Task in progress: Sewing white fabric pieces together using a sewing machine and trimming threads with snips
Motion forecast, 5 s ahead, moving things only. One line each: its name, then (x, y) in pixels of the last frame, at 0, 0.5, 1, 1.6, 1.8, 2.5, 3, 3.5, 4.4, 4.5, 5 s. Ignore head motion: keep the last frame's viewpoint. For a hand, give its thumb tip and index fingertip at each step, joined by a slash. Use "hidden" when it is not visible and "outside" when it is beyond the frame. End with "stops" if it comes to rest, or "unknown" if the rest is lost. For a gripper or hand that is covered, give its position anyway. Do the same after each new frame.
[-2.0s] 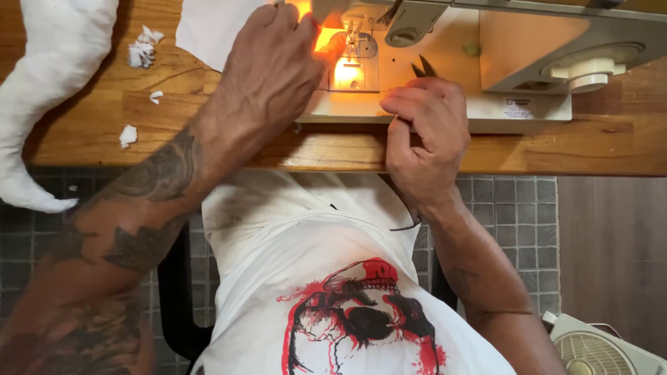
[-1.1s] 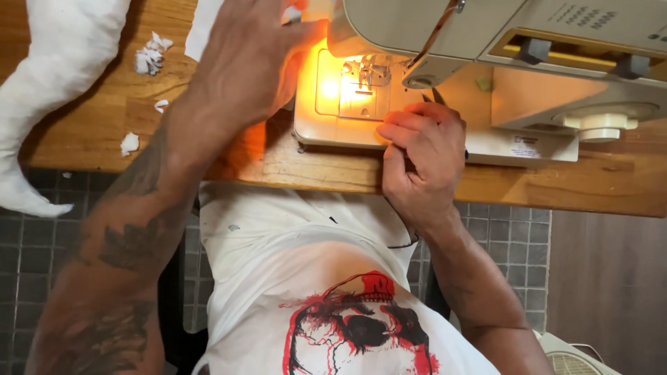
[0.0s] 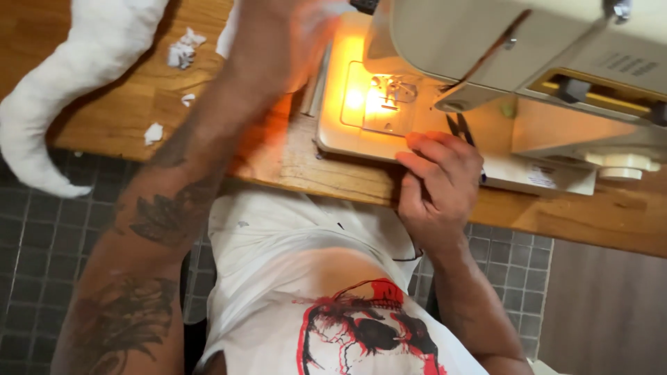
white stuffed fabric tail: (63, 75) (103, 26) (142, 155) (254, 263) (259, 249) (284, 254) (284, 251) (277, 248) (294, 255) (294, 255) (299, 260)
right hand: (418, 162)/(400, 157) (382, 170)/(369, 156) (300, 202)/(329, 152) (299, 243)/(306, 237) (316, 250)/(315, 246) (340, 224)/(346, 223) (334, 268)/(352, 260) (331, 247)/(349, 189) (353, 325)/(358, 303) (346, 323)/(330, 293) (348, 314)/(348, 324)

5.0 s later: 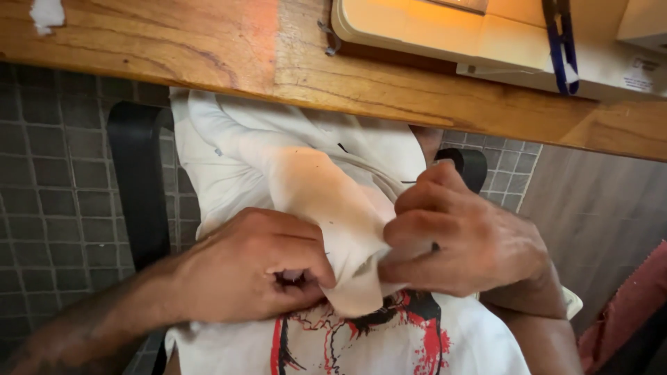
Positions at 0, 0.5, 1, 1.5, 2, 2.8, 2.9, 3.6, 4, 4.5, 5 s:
white stuffed fabric tail: (313, 196) (311, 192) (310, 184) (316, 185) (320, 185) (327, 304) (342, 329) (316, 276) (287, 217) (287, 205) (289, 192)
left hand: (331, 285)/(325, 289) (316, 273)/(318, 274) (319, 259)/(311, 255) (311, 255)/(307, 252) (324, 260)/(317, 256) (357, 262)/(437, 197) (377, 269)/(445, 199) (357, 215)/(383, 182) (324, 127)/(363, 87) (350, 89)/(356, 85) (338, 27)/(357, 94)
right hand: (384, 262)/(386, 274) (413, 224)/(412, 243) (378, 259)/(382, 237) (398, 236)/(396, 220) (395, 216)/(376, 211) (552, 257)/(436, 294) (568, 270)/(448, 299) (485, 289)/(480, 177) (395, 234)/(422, 198) (443, 184)/(452, 190) (444, 152)/(451, 162)

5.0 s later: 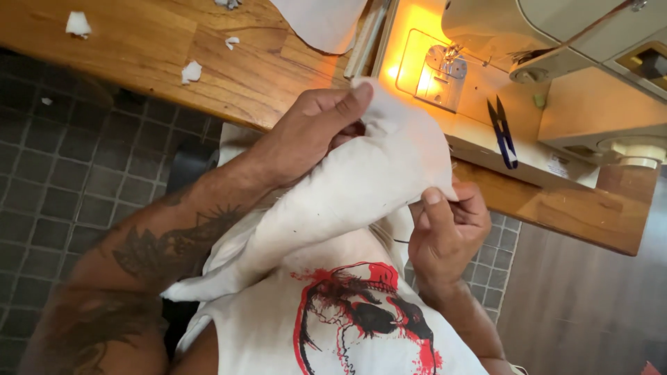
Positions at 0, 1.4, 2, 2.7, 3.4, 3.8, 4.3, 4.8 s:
white stuffed fabric tail: (318, 203) (331, 174) (299, 135) (256, 67) (300, 72) (232, 146) (193, 83) (254, 51)
left hand: (378, 91)/(382, 130) (384, 84)/(381, 63) (382, 49)/(394, 43) (395, 19)/(403, 0) (402, 44)/(398, 6) (382, 53)/(375, 25) (410, 36)/(406, 17) outside
right hand: (431, 193)/(436, 203) (428, 143)/(430, 155) (426, 100)/(438, 102) (423, 92)/(423, 84) (409, 106)/(413, 87) (401, 119)/(406, 102) (407, 118)/(414, 98) (416, 109)/(416, 105)

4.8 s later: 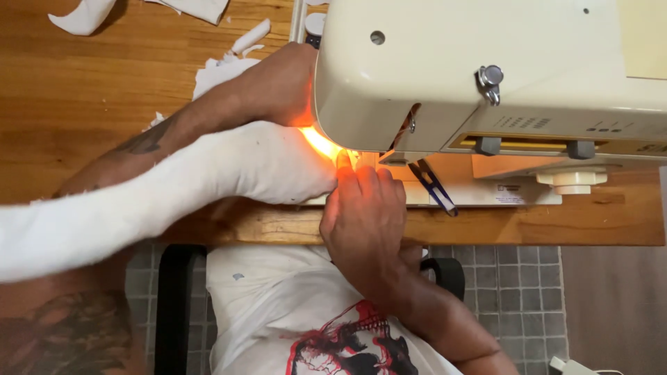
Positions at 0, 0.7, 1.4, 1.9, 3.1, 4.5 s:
white stuffed fabric tail: (172, 187) (181, 219) (189, 127) (182, 182) (167, 184) (245, 79)
left hand: (335, 73)/(312, 50) (311, 114)/(295, 107) (309, 111)/(308, 83) (264, 117)/(272, 73) (289, 209)/(295, 160) (284, 202)/(287, 171)
right hand: (342, 184)/(343, 179) (333, 193)/(336, 184) (359, 174)/(358, 161) (354, 184)/(353, 169) (357, 177)/(361, 174) (353, 170)/(355, 169)

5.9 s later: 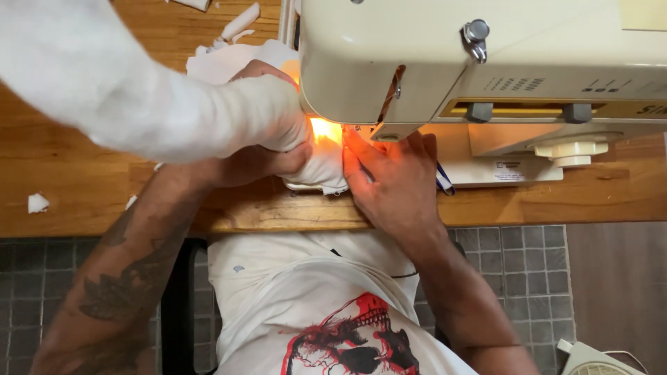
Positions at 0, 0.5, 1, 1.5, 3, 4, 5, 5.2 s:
white stuffed fabric tail: (156, 115) (166, 158) (170, 94) (172, 101) (172, 99) (106, 105) (117, 137) (117, 139)
left hand: (276, 156)/(274, 116) (288, 149)/(286, 99) (277, 125)/(280, 67) (277, 141)/(284, 103) (279, 143)/(282, 91) (321, 174)/(342, 154) (311, 165)/(347, 144) (311, 165)/(339, 146)
right hand: (350, 153)/(344, 131) (354, 161)/(344, 136) (349, 167)/(340, 134) (362, 165)/(346, 143) (325, 188)/(349, 155) (332, 191)/(353, 159) (341, 189)/(354, 159) (343, 187)/(354, 157)

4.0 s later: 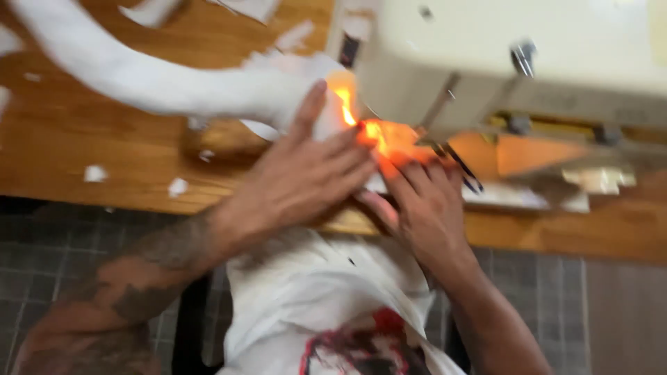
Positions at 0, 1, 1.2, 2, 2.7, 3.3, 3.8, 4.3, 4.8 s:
white stuffed fabric tail: (177, 92) (180, 120) (180, 122) (189, 109) (190, 114) (188, 116) (192, 126) (182, 117) (176, 129)
left hand: (352, 176)/(373, 161) (343, 168)/(378, 153) (342, 168)/(371, 154) (333, 155)/(353, 155) (327, 154)/(368, 155) (332, 169)/(371, 158) (353, 169)/(364, 157) (320, 166)/(365, 157) (325, 167)/(360, 161)
right hand: (359, 195)/(383, 167) (367, 195)/(383, 167) (369, 193)/(384, 165) (395, 189)/(389, 180) (398, 181)/(396, 174) (391, 179)/(387, 170) (392, 190)/(383, 175) (384, 195)/(385, 180) (379, 197)/(387, 184)

